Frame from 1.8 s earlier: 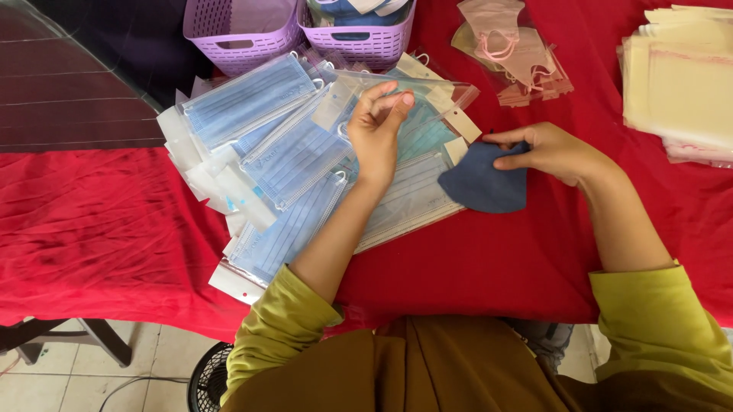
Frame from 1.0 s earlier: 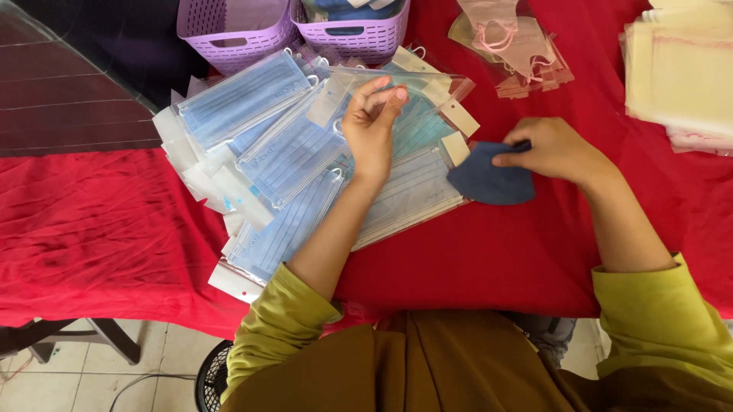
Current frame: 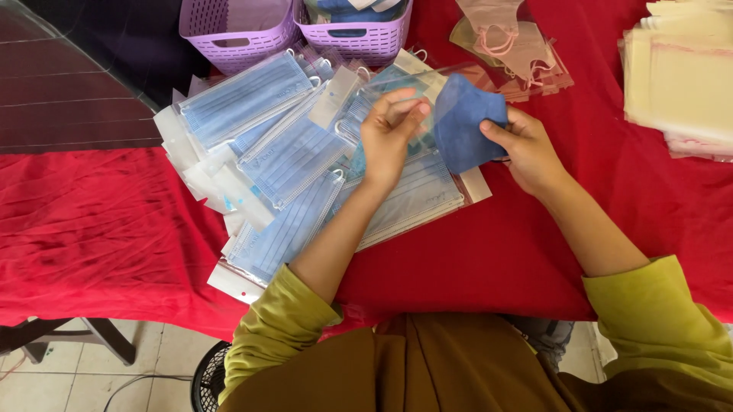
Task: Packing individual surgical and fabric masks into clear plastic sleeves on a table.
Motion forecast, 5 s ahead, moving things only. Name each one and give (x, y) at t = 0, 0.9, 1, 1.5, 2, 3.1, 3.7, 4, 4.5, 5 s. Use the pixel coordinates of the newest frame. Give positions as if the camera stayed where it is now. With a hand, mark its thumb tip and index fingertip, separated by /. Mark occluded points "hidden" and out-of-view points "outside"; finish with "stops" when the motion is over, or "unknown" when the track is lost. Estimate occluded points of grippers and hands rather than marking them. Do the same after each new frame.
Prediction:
dark blue fabric mask: (467, 121) (496, 97) (497, 99) (493, 98) (491, 99) (477, 125) (467, 127) (464, 120) (465, 114) (463, 110)
clear plastic sleeve: (433, 94) (463, 87) (467, 87) (471, 86) (474, 82) (466, 99) (448, 79) (448, 72) stops
left hand: (429, 104)/(416, 91) (449, 118)/(446, 127) (451, 121)/(448, 130) (451, 124)/(450, 112) (465, 142)/(447, 106) (461, 130)/(448, 104) (456, 127)/(407, 68) (452, 129)/(406, 71) (452, 126)/(415, 73) (453, 123)/(415, 71)
right hand: (479, 120)/(476, 117) (507, 102)/(516, 107) (508, 102)/(516, 107) (482, 112)/(504, 107) (477, 115)/(503, 111) (451, 142)/(471, 137) (469, 137)/(471, 127) (466, 134)/(481, 126) (471, 130)/(484, 126) (478, 128)/(488, 124)

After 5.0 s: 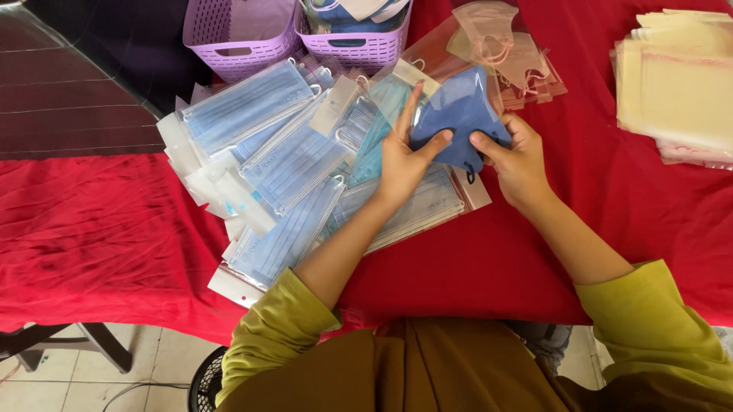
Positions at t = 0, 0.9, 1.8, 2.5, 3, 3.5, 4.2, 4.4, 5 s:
dark blue fabric mask: (459, 118) (456, 114) (459, 118) (455, 111) (464, 106) (470, 103) (472, 97) (468, 96) (462, 105)
clear plastic sleeve: (444, 82) (446, 80) (451, 89) (445, 83) (452, 82) (460, 86) (466, 89) (465, 89) (455, 95)
left hand: (450, 131)/(412, 80) (446, 126)/(412, 82) (456, 135)/(430, 90) (452, 131)/(427, 93) (446, 121)/(434, 91) (439, 128)/(428, 97) (462, 138)/(457, 145) (462, 147)/(457, 155) (457, 147)/(449, 169)
right hand: (473, 135)/(484, 132) (469, 140)/(477, 129) (464, 135)/(473, 136) (469, 134)/(469, 138) (483, 125)/(482, 134) (472, 131)/(479, 138) (479, 127)/(482, 133) (476, 129)/(480, 134) (471, 135)/(476, 137)

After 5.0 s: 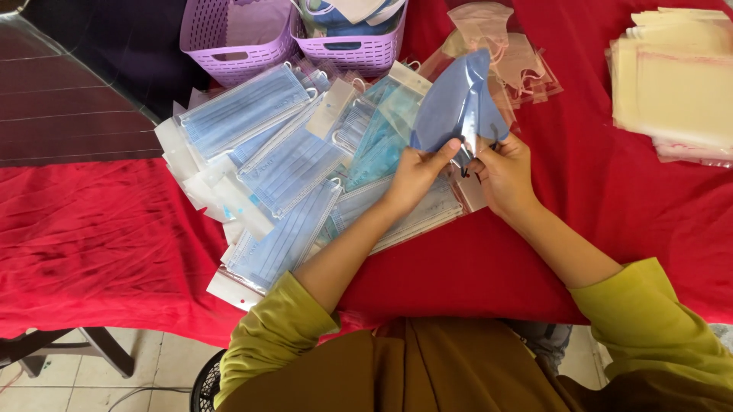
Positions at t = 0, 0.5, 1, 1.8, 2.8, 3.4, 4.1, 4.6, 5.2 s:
dark blue fabric mask: (458, 105) (458, 101) (459, 100) (447, 91) (460, 99) (455, 101) (438, 99) (444, 100) (451, 103)
left hand: (454, 147)/(447, 170) (477, 150)/(473, 163) (456, 136)/(455, 149) (432, 127)/(439, 138) (439, 140)/(446, 140) (455, 136)/(453, 138) (446, 133)/(439, 136) (453, 132)/(446, 137) (469, 148)/(461, 142)
right hand: (467, 135)/(472, 137) (471, 134)/(476, 131) (471, 127)/(473, 120) (481, 131)/(476, 127) (483, 129)/(479, 130) (479, 135)/(478, 140) (482, 129)/(478, 113) (478, 130)/(475, 123) (475, 135)/(472, 134)

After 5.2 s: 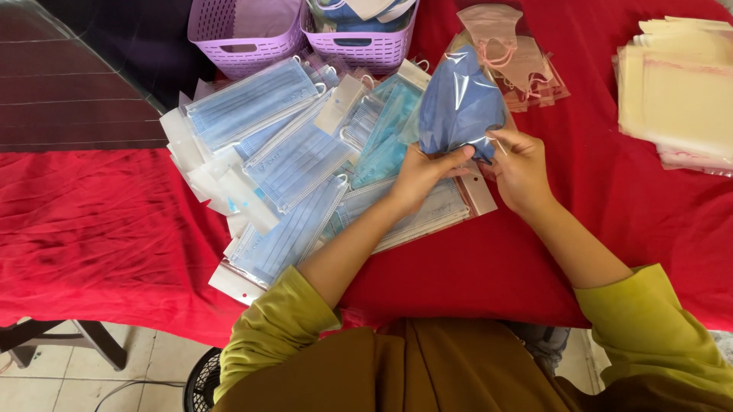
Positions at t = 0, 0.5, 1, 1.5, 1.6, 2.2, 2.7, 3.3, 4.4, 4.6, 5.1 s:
dark blue fabric mask: (460, 103) (465, 111) (444, 102) (497, 47) stops
clear plastic sleeve: (462, 103) (467, 111) (450, 102) (501, 51) stops
pale pink fabric mask: (368, 7) (368, 7) (368, 7) (368, 7) (368, 7) outside outside (474, 56) (480, 178) stops
clear plastic sleeve: hidden hidden hidden hidden hidden hidden hidden hidden (682, 96) (631, 50) (487, 96)
left hand: (479, 148)/(470, 142) (477, 153)/(467, 147) (459, 137)/(445, 136) (455, 137)/(430, 104) (453, 133)/(434, 100) (397, 10)/(382, 23) (388, 11)/(367, 14) (470, 128)/(465, 92) (470, 168)/(480, 163) (462, 163)/(461, 137) (423, 130)/(405, 104)
right hand: (483, 136)/(481, 135) (490, 142)/(512, 144) (481, 130)/(494, 116) (542, 99)/(540, 95) (533, 106)/(537, 92) (470, 153)/(469, 136) (468, 156)/(468, 138) (545, 101)/(552, 91) (685, 104)/(681, 98) (632, 80)/(627, 81) (492, 144)/(498, 143)

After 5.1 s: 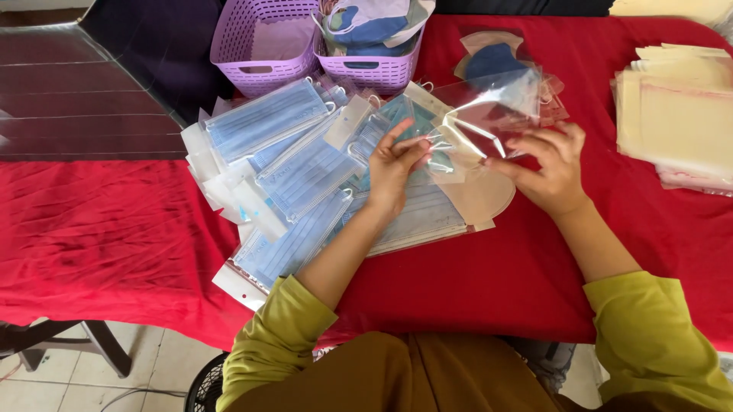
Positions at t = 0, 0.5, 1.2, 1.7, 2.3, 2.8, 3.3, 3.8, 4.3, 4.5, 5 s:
pale pink fabric mask: (479, 192) (479, 192) (479, 192) (479, 192) (485, 194) (473, 154) (476, 143) (457, 154) (452, 163) (453, 164) (455, 158)
clear plastic sleeve: (487, 114) (474, 111) (466, 114) (443, 130) (421, 132) (408, 133) (404, 133) (420, 126) (428, 123) (431, 130) (432, 127)
left hand: (426, 146)/(409, 121) (429, 143)/(424, 135) (432, 143)/(436, 128) (435, 146)/(420, 118) (412, 130)/(404, 120) (393, 122)/(391, 128) (392, 122)/(390, 129) (411, 132)/(405, 128) (429, 144)/(426, 106) (439, 153)/(433, 114) (459, 174)/(459, 145)
right hand: (492, 159)/(497, 158) (490, 157)/(493, 144) (485, 153)/(481, 152) (499, 147)/(478, 141) (489, 194)/(492, 185) (483, 159)/(476, 147) (482, 151)/(478, 137) (464, 168)/(456, 156) (456, 177)/(448, 164) stops

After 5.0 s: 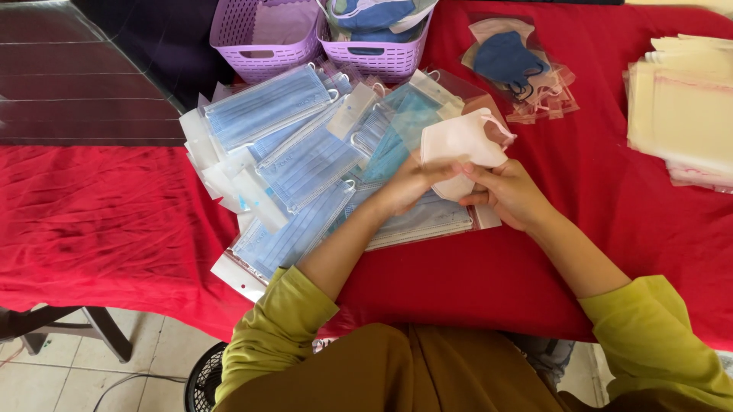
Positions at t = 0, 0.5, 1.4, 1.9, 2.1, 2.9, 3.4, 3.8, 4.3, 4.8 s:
clear plastic sleeve: (438, 117) (440, 101) (440, 108) (439, 104) (443, 109) (443, 103) (441, 96) (442, 93) (444, 103) (442, 119)
left hand: (464, 166)/(465, 135) (453, 129)/(458, 123) (445, 136)/(448, 130) (446, 133)/(454, 130) (452, 134)/(460, 133) (459, 135)/(466, 135) (454, 136)/(460, 135) (456, 147)/(462, 136) (462, 151)/(470, 137) (454, 147)/(471, 151)
right hand: (464, 165)/(455, 161) (485, 144)/(471, 147) (523, 131)/(525, 130) (501, 141)/(500, 140) (489, 153)/(488, 140) (496, 142)/(496, 134) (497, 144)/(496, 129) (494, 147)/(499, 128) (492, 145)/(519, 132) (493, 148)/(523, 117)

